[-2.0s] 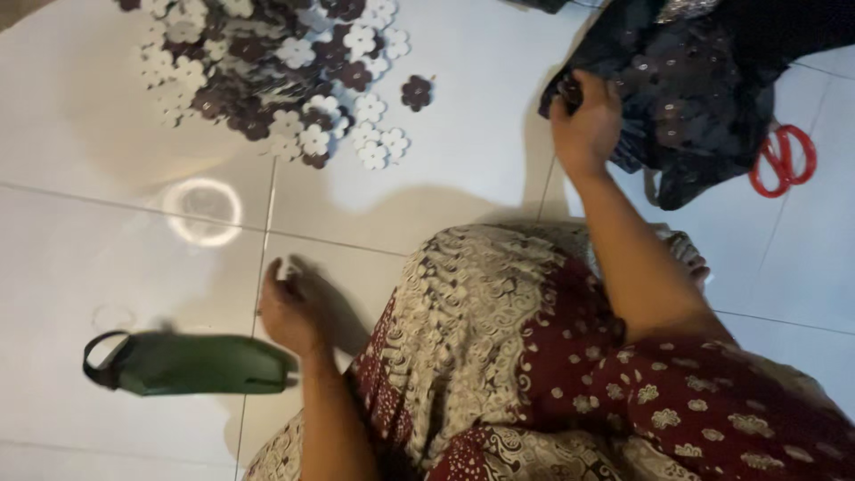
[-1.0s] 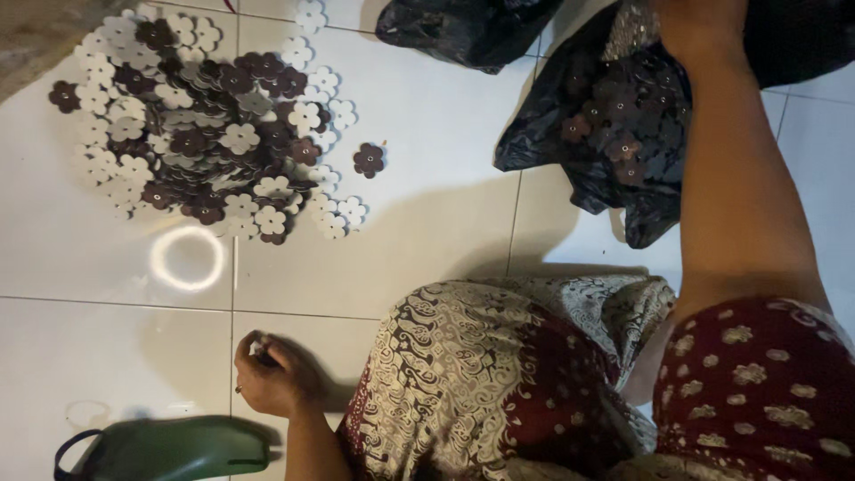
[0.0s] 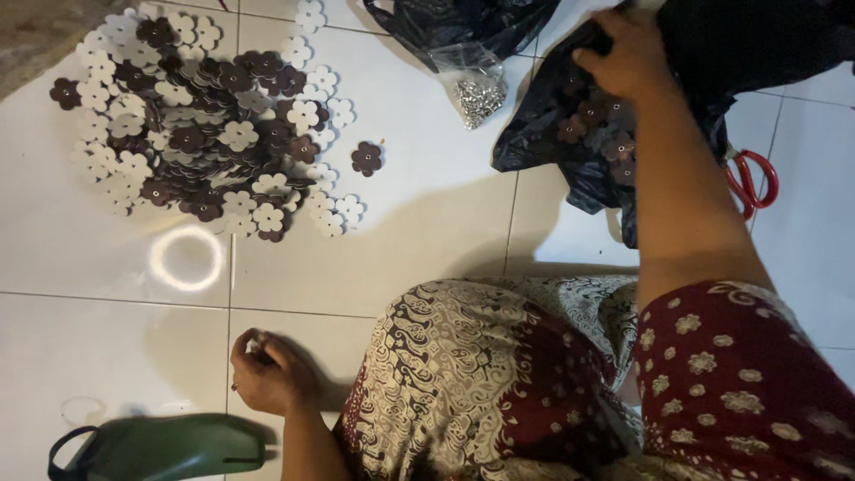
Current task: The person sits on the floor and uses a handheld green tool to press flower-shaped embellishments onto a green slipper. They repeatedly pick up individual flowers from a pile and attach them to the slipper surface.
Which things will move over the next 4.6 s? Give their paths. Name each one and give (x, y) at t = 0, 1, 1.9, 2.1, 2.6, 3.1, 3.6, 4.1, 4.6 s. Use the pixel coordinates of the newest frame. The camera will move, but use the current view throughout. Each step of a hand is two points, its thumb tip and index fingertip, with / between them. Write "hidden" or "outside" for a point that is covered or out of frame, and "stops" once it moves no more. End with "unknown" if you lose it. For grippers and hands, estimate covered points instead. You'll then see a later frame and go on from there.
black plastic bag: (588, 127) (559, 169) (538, 155) (547, 149) (567, 144) (545, 147) (546, 142) (559, 141) (290, 194)
pile of dark brown flower cutouts: (601, 123) (557, 164) (542, 142) (557, 137) (563, 138) (549, 140) (557, 122) hidden hidden
small metal punch: (255, 345) (256, 339) (264, 323) (264, 322) (264, 320) (262, 322) (269, 317) (294, 295) (237, 298)
left hand: (265, 338)/(253, 335) (267, 333)/(253, 329) (275, 318)/(262, 310) (275, 315)/(265, 310) (272, 317)/(262, 311) (272, 317)/(262, 310) (281, 315)/(268, 306) (301, 294)/(287, 287) (240, 287)/(239, 276)
right hand: (569, 40)/outside (639, 99)/(675, 58) (522, 226)/(531, 208) (538, 222)/(553, 201) (576, 207)/(622, 162) (542, 231)/(591, 184) (579, 184)/(600, 163) (633, 136)/(626, 133) (413, 120)/(414, 130)

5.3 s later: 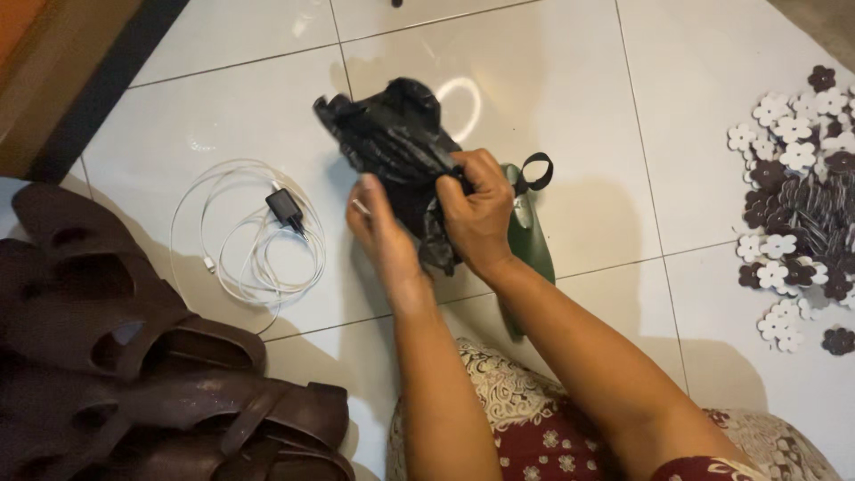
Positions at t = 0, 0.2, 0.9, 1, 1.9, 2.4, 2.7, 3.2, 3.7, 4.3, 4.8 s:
black plastic bag: (394, 154) (404, 146) (445, 166) (455, 168) (458, 158) (458, 161) (460, 147) stops
green shoe last: (528, 240) (528, 240) (582, 246) (587, 246) (558, 231) stops
pile of white and brown flower cutouts: (799, 207) (799, 207) (799, 207) (799, 207) (799, 207) (799, 207) (799, 207) (799, 207) (799, 207) (820, 188) (797, 194)
pile of dark brown flower cutouts: hidden (403, 140) (439, 159) (448, 161) (449, 161) (454, 141) stops
small metal punch: (361, 208) (365, 214) (425, 203) (429, 201) (410, 203) (435, 217) (440, 205) (465, 202) (430, 186) (388, 167) (396, 174)
left hand: (363, 184)/(368, 178) (391, 174)/(358, 181) (458, 212)/(407, 194) (460, 210)/(407, 190) (436, 212)/(399, 193) (456, 236)/(432, 225) (463, 212)/(445, 212) (485, 200)/(477, 201) (448, 181)/(441, 176) (407, 162)/(399, 144) (410, 169)/(407, 158)
right hand: (445, 176)/(441, 164) (444, 188)/(460, 144) (589, 217)/(622, 174) (600, 219)/(637, 181) (521, 131)/(499, 91) (502, 139)/(499, 123) (519, 173)/(516, 163) (495, 205)/(499, 190) (593, 307)/(595, 286) (737, 265)/(744, 240) (719, 257)/(790, 225)

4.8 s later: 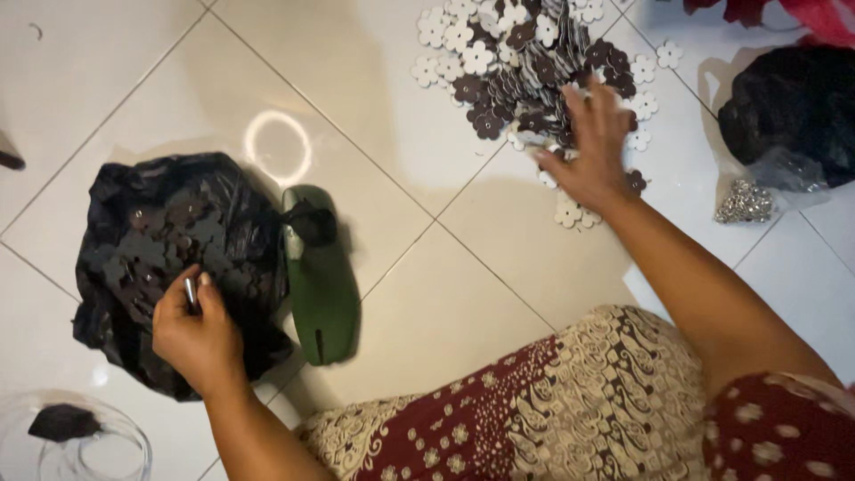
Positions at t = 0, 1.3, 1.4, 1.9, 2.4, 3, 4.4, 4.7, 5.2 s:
black plastic bag: (180, 261) (180, 261) (180, 261) (180, 261) (180, 261) (180, 261) (180, 261) (180, 261) (199, 261)
green shoe last: (321, 275) (321, 275) (321, 275) (321, 275) (321, 275) (321, 275) (496, 91) (489, 132) (524, 220)
pile of white and brown flower cutouts: (537, 73) (515, 63) (513, 63) (515, 36) (522, 45) stops
small metal punch: (192, 294) (176, 302) (178, 301) (180, 303) (183, 292) (198, 254) (247, 252) (243, 251) (240, 255)
left hand: (202, 280)/(193, 271) (190, 288)/(186, 283) (190, 287)/(186, 285) (191, 289)/(184, 283) (194, 278)/(182, 270) (215, 247)/(205, 233) (260, 245)/(245, 235) (261, 240)/(239, 231) (382, 238)/(359, 204)
right hand: (535, 154)/(567, 91) (632, 142)/(684, 120) (618, 120)/(673, 112) (491, 161)/(479, 120) (483, 231)/(456, 209) (680, 318)/(661, 305) (508, 115)/(478, 53) (518, 159)/(519, 88) (544, 229)/(536, 166)

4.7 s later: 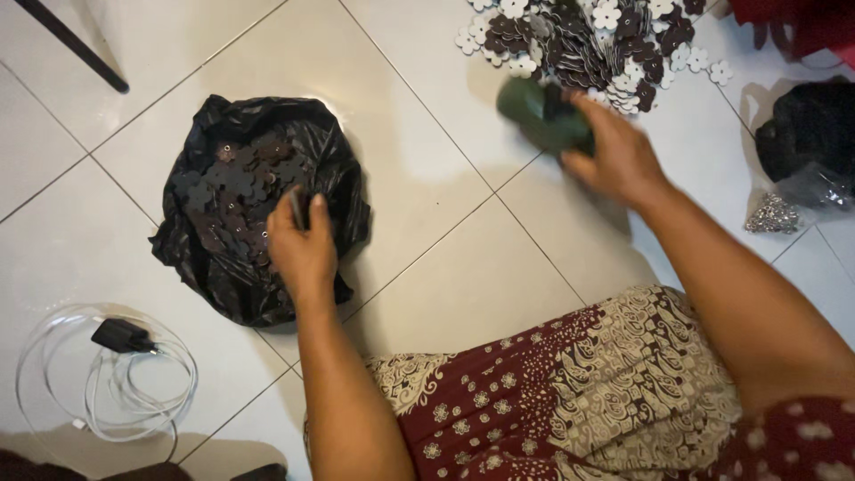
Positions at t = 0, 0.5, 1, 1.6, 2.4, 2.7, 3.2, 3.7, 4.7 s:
black plastic bag: (261, 204) (266, 206) (262, 190) (262, 192) (263, 197) (265, 199) (216, 243) (174, 259) outside
green shoe last: (554, 123) (568, 212) (558, 208) (550, 208) (551, 209) (555, 210) (555, 206) stops
pile of dark brown flower cutouts: (244, 198) (244, 198) (244, 198) (244, 198) (244, 198) (256, 200) (229, 208) (270, 185) (280, 151)
small metal punch: (298, 208) (293, 213) (289, 218) (289, 225) (206, 240) (169, 247) (55, 245) outside hidden
left hand: (317, 200)/(296, 190) (427, 216)/(407, 183) (305, 212)/(284, 200) (303, 225)/(284, 211) (176, 248)/(141, 280) (182, 221)/(188, 221) (88, 223)/(94, 207) outside outside
right hand: (565, 159)/(578, 92) (578, 229)/(577, 169) (567, 218)/(566, 159) (555, 220)/(551, 165) (557, 222)/(557, 169) stops

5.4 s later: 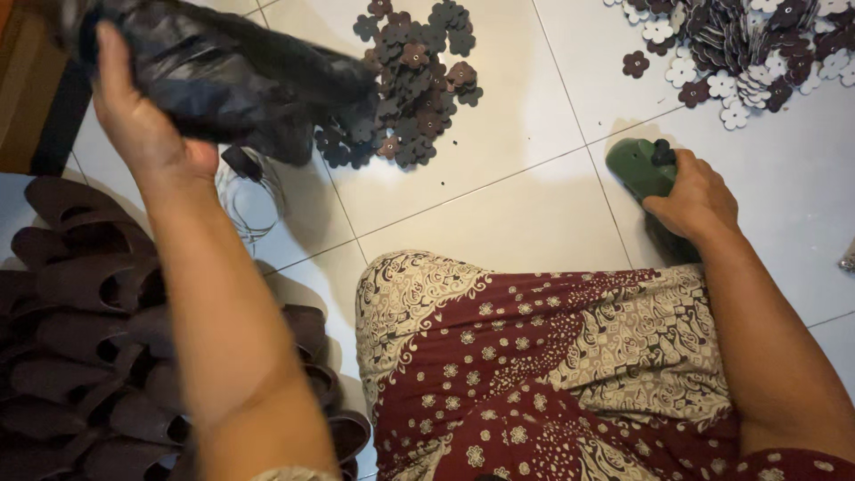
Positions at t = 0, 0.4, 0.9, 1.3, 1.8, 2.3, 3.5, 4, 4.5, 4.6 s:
black plastic bag: (227, 83) (328, 89) (320, 129) (337, 129) (344, 132) (281, 102) (205, 87) stops
green shoe last: (651, 188) (653, 188) (653, 188) (671, 205) stops
small metal punch: hidden hidden hidden hidden hidden hidden (442, 161) (468, 156) (433, 154) (431, 147)
dark flower cutout: hidden hidden hidden hidden (461, 143) (516, 150) (518, 158) stops
left hand: (126, 38)/(156, 16) outside (212, 137)/(219, 138) (258, 166)/(262, 162) (275, 165)/(275, 158) (133, 75)/(135, 72) (458, 158)/(455, 154) (485, 158)/(480, 147) (451, 143)/(443, 132) (453, 138)/(444, 124)
right hand: (648, 205)/(679, 152) (649, 203)/(677, 153) (649, 204)/(681, 148) (556, 174)/(557, 140) (455, 160)/(458, 135) (523, 154)/(533, 148) (517, 158)/(514, 147) (518, 160)/(517, 151) (519, 161)/(518, 148) (525, 159)/(524, 148)

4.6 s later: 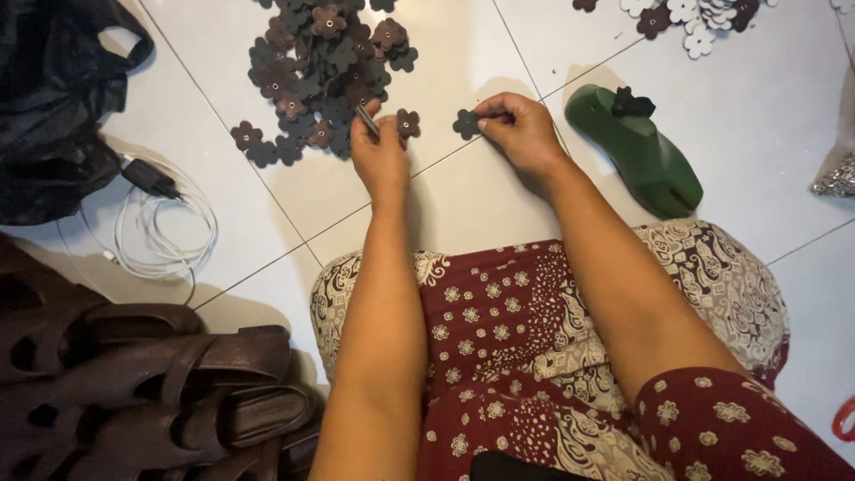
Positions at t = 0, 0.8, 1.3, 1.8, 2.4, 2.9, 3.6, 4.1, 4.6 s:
green shoe last: (635, 151) (635, 151) (635, 151) (635, 151) (635, 151) (635, 151) (610, 146) (604, 141) (599, 142)
small metal punch: (367, 122) (407, 115) (412, 131) (403, 139) (367, 130) (366, 130) (371, 111) (388, 110) (350, 116)
brown flower cutout with eyelet: (406, 123) (419, 119) (423, 136) stops
left hand: (389, 108)/(377, 93) (417, 117)/(412, 109) (424, 138)/(412, 131) (410, 148)/(402, 136) (378, 127)/(371, 133) (381, 127)/(369, 125) (381, 115)/(377, 97) (404, 110)/(401, 96) (356, 122)/(357, 118)
right hand: (472, 120)/(470, 107) (550, 227)/(549, 181) (543, 206)/(541, 172) (536, 215)/(532, 181) (532, 215)/(528, 184) (535, 197)/(533, 170) (600, 190)/(633, 124) (589, 188)/(624, 128) (570, 180)/(607, 129)

